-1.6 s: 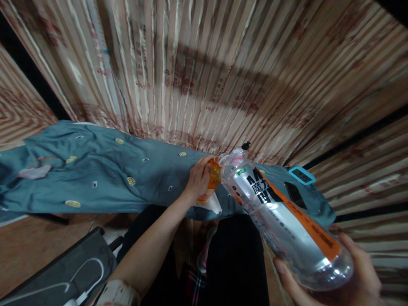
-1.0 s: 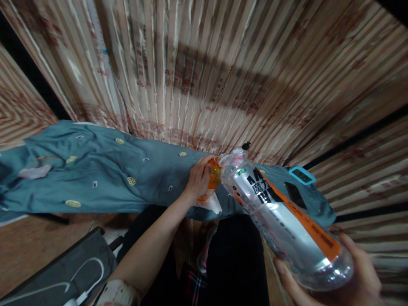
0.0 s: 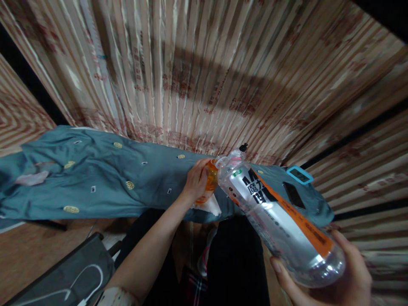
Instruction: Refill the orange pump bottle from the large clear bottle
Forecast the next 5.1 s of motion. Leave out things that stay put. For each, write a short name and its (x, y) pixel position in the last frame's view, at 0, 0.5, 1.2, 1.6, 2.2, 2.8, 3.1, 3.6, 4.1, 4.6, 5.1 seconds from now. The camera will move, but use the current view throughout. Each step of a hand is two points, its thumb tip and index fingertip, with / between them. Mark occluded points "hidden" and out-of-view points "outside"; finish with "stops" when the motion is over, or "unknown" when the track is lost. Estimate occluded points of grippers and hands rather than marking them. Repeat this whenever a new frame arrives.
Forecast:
left hand: (208, 165)/(214, 161) (207, 167)/(212, 159) (215, 184)/(205, 159) stops
right hand: (269, 252)/(349, 237) (268, 250)/(345, 231) (266, 250)/(335, 232) (266, 249)/(336, 231) (268, 249)/(340, 232) stops

